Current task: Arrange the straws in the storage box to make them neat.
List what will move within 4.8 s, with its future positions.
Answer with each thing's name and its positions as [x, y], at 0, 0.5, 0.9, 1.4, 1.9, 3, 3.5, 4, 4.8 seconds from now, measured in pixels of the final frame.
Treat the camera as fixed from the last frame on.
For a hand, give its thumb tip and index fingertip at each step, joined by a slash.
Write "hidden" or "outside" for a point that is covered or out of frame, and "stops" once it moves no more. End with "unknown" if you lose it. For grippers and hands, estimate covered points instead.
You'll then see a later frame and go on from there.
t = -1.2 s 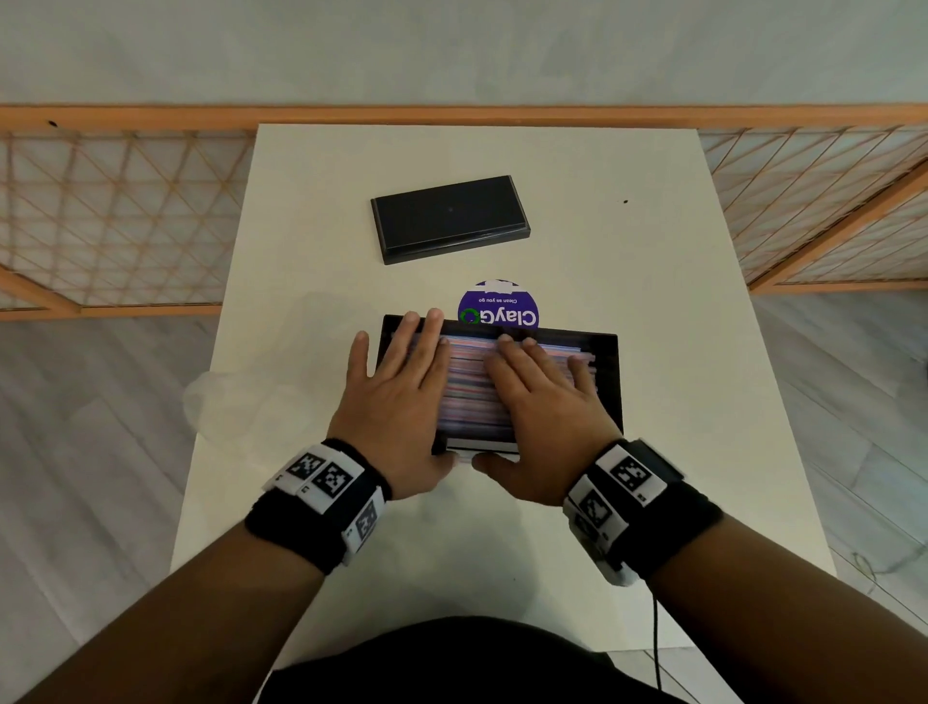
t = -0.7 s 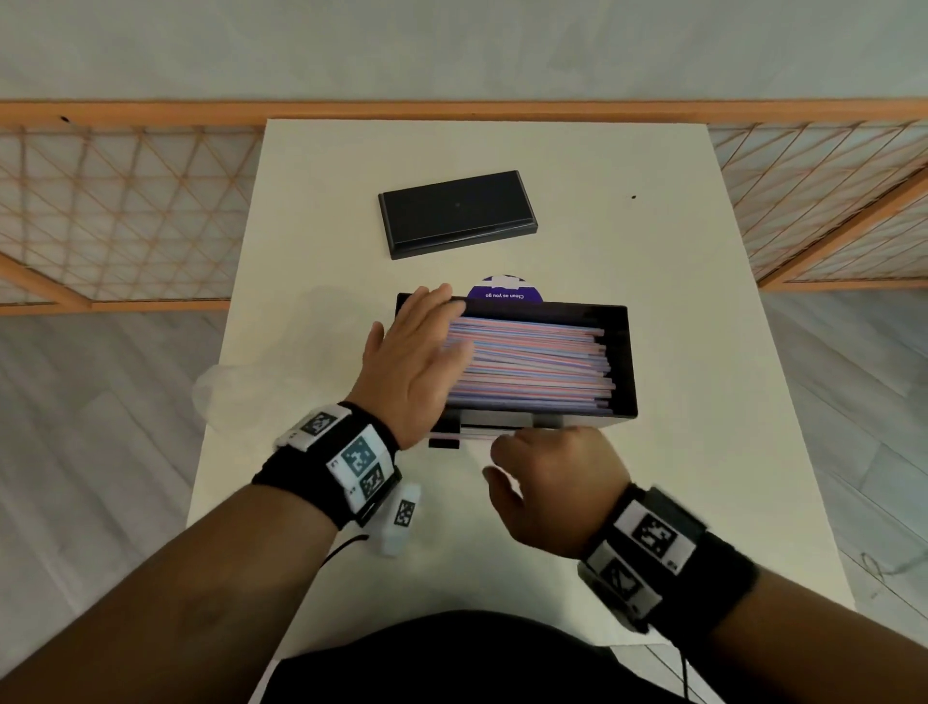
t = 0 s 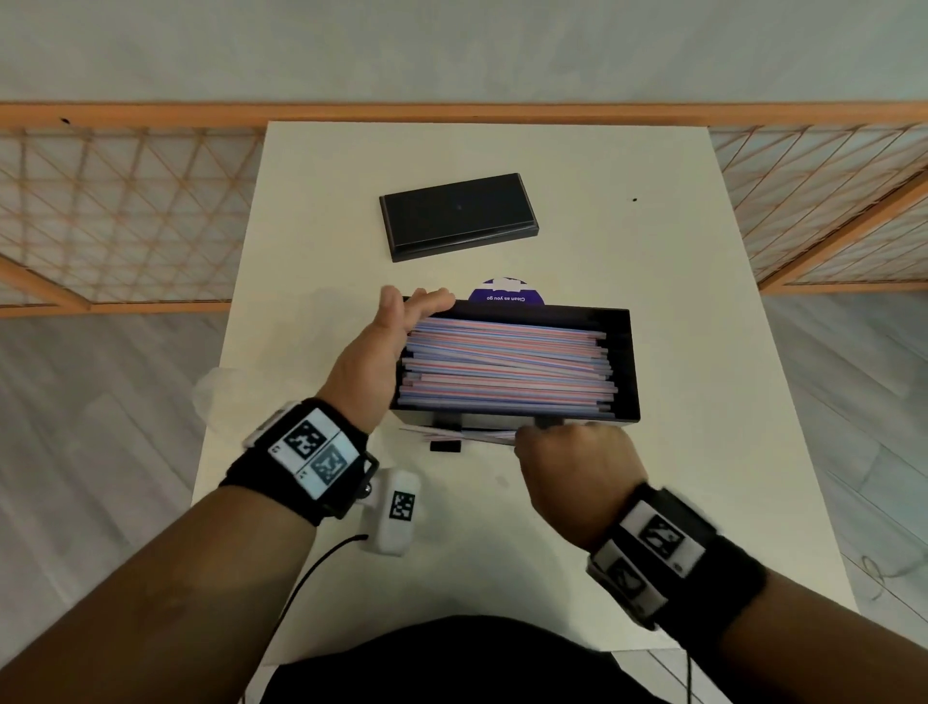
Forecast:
black storage box: [516, 366] [517, 367] [518, 366] [518, 364] [518, 364] [517, 364] [514, 361] [540, 318] [509, 358]
bunch of pink and blue straws: [508, 366] [508, 366] [508, 366] [508, 366] [507, 360] [504, 359] [498, 359] [531, 321] [504, 357]
loose striped straw: [493, 435] [517, 355] [518, 356] [518, 356] hidden hidden hidden hidden hidden
left hand: [385, 286]/[456, 296] [427, 309]/[462, 297] [440, 324]/[464, 308] [444, 324]/[465, 313] [417, 304]/[465, 305] [433, 320]/[463, 313] [393, 309]/[415, 294] [391, 260]/[435, 276] [396, 283]/[428, 309]
right hand: [555, 484]/[551, 481] [506, 406]/[529, 408] [490, 446]/[475, 416] [509, 495]/[505, 484] [501, 387]/[495, 391] [486, 408]/[510, 419] [548, 359]/[560, 338] [673, 303]/[661, 337] [611, 358]/[614, 352]

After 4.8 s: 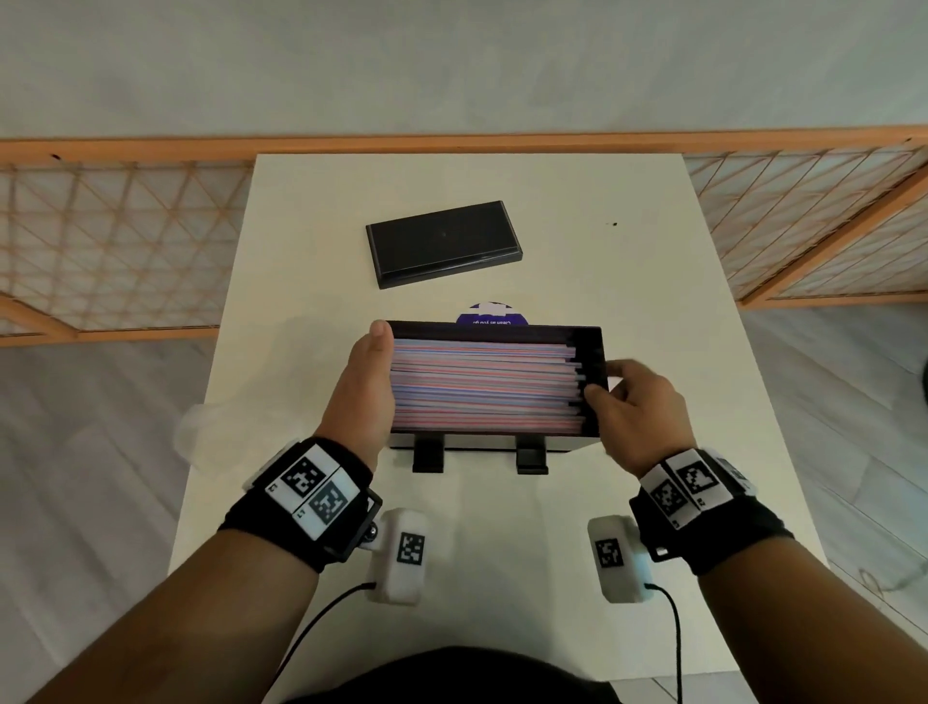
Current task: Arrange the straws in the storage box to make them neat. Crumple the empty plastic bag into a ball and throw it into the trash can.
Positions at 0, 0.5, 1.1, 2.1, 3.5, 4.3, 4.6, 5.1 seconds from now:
bunch of pink and blue straws: [486, 386] [469, 384] [473, 386] [476, 383] [460, 396] stops
clear plastic bag: [246, 435] [246, 435] [246, 435] [246, 435] [308, 453] [440, 290] [479, 255] [384, 358]
left hand: [378, 316]/[412, 338] [346, 305]/[379, 332] [435, 302]/[458, 344] [474, 326]/[474, 385] [327, 413]/[295, 421] [458, 295]/[467, 341] [510, 407]/[490, 218] [406, 394]/[365, 388]
right hand: [593, 382]/[597, 375] [505, 341]/[504, 353] [505, 334]/[496, 347] [490, 337]/[488, 359] [588, 251]/[602, 286] [466, 341]/[457, 277] [488, 280]/[508, 305] [364, 395]/[407, 300]

